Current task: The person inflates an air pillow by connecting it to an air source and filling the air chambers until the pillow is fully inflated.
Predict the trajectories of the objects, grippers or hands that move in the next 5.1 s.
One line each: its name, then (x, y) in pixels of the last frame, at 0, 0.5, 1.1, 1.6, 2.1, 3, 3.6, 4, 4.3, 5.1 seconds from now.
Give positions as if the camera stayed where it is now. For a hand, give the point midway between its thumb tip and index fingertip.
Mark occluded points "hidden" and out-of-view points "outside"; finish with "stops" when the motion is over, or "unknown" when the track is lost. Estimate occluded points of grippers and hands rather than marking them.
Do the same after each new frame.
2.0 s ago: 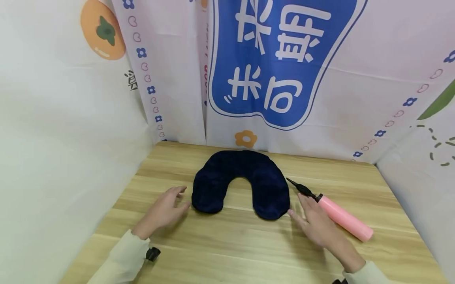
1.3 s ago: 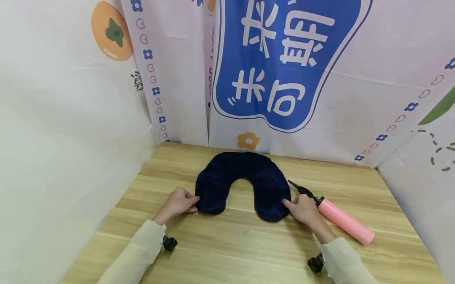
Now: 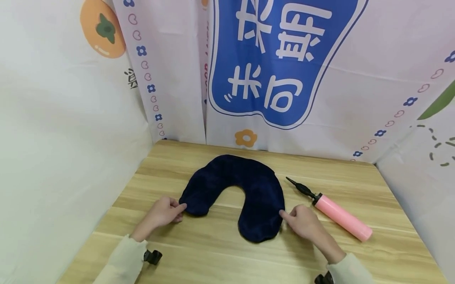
navy U-shaped neck pillow: (240, 172) (239, 172) (251, 177) (251, 179) (250, 200) (250, 212) (251, 221) (240, 201) (239, 199) (240, 196)
left hand: (178, 207) (179, 199) (193, 210) (212, 229) (185, 210) (181, 201) (185, 209) (181, 187) (180, 190) (220, 220)
right hand: (279, 218) (270, 222) (273, 206) (271, 194) (264, 224) (271, 205) (273, 219) (263, 197) (260, 197) (234, 226)

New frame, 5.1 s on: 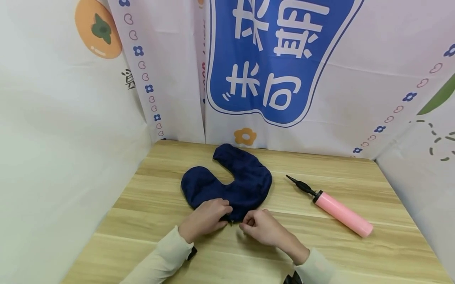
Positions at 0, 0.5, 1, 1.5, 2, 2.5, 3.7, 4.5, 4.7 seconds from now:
navy U-shaped neck pillow: (240, 195) (241, 188) (240, 186) (240, 186) (239, 189) (238, 188) (231, 191) (213, 194) (210, 194)
left hand: (221, 220) (221, 207) (223, 201) (223, 204) (220, 207) (227, 206) (223, 206) (228, 200) (225, 201)
right hand: (235, 225) (229, 215) (226, 207) (229, 207) (237, 209) (239, 207) (247, 201) (239, 203) (243, 203)

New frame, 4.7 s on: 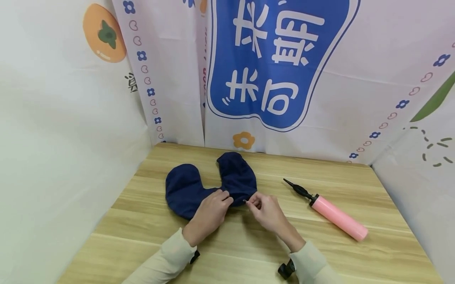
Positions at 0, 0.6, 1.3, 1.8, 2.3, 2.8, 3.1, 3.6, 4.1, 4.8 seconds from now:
navy U-shaped neck pillow: (208, 195) (204, 197) (201, 197) (216, 206) (212, 208) (216, 206) (219, 204) (220, 203) (220, 202) (225, 205)
left hand: (223, 203) (227, 202) (224, 206) (207, 223) (188, 224) (190, 221) (193, 215) (190, 205) (192, 205) (218, 207)
right hand: (240, 204) (234, 203) (246, 198) (249, 202) (240, 209) (248, 209) (250, 204) (249, 197) (248, 199) (224, 208)

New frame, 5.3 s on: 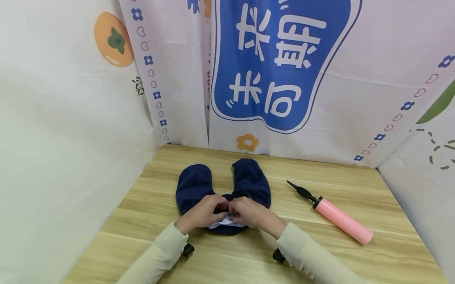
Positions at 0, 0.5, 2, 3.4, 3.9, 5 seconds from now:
navy U-shaped neck pillow: (225, 206) (225, 206) (231, 204) (236, 191) stops
pink hand pump with black nozzle: (335, 215) (335, 215) (328, 211) (282, 199) (278, 198) (278, 203)
left hand: (223, 211) (227, 206) (228, 201) (233, 187) stops
right hand: (225, 216) (225, 204) (331, 216) (287, 206) (284, 206) (284, 209)

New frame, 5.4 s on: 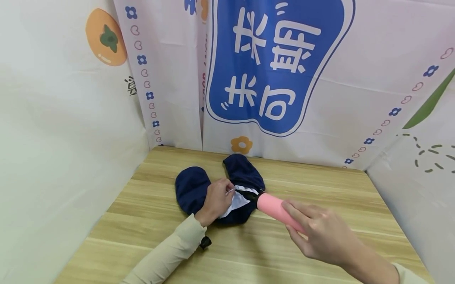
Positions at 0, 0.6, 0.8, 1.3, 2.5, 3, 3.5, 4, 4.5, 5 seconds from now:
navy U-shaped neck pillow: (233, 198) (230, 203) (230, 203) (225, 203) (222, 204) (217, 201) (210, 192) (209, 190) (200, 182) (206, 189)
pink hand pump with black nozzle: (274, 208) (276, 214) (276, 214) (280, 215) (270, 223) (260, 220) (257, 217) (253, 215) (255, 220) (270, 227)
left hand: (228, 189) (226, 194) (226, 196) (222, 197) (213, 200) (211, 197) (224, 206) (227, 192) (216, 184) (228, 193)
right hand: (278, 213) (281, 220) (282, 220) (286, 220) (276, 228) (267, 228) (263, 223) (257, 223) (261, 231) (275, 237)

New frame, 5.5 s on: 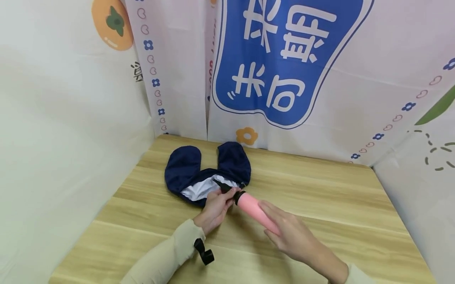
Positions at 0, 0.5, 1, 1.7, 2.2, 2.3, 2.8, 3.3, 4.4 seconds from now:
navy U-shaped neck pillow: (208, 181) (205, 173) (203, 175) (196, 167) (204, 178) (205, 178) (204, 174) (208, 179) (204, 178)
pink hand pump with black nozzle: (252, 208) (269, 215) (245, 205) (264, 213) (254, 213) (249, 210) (267, 220) (251, 211) (252, 211)
left hand: (229, 187) (226, 179) (223, 182) (217, 174) (228, 188) (229, 188) (225, 181) (233, 190) (228, 187)
right hand: (257, 217) (276, 222) (249, 213) (270, 223) (257, 218) (252, 215) (269, 226) (255, 216) (254, 215)

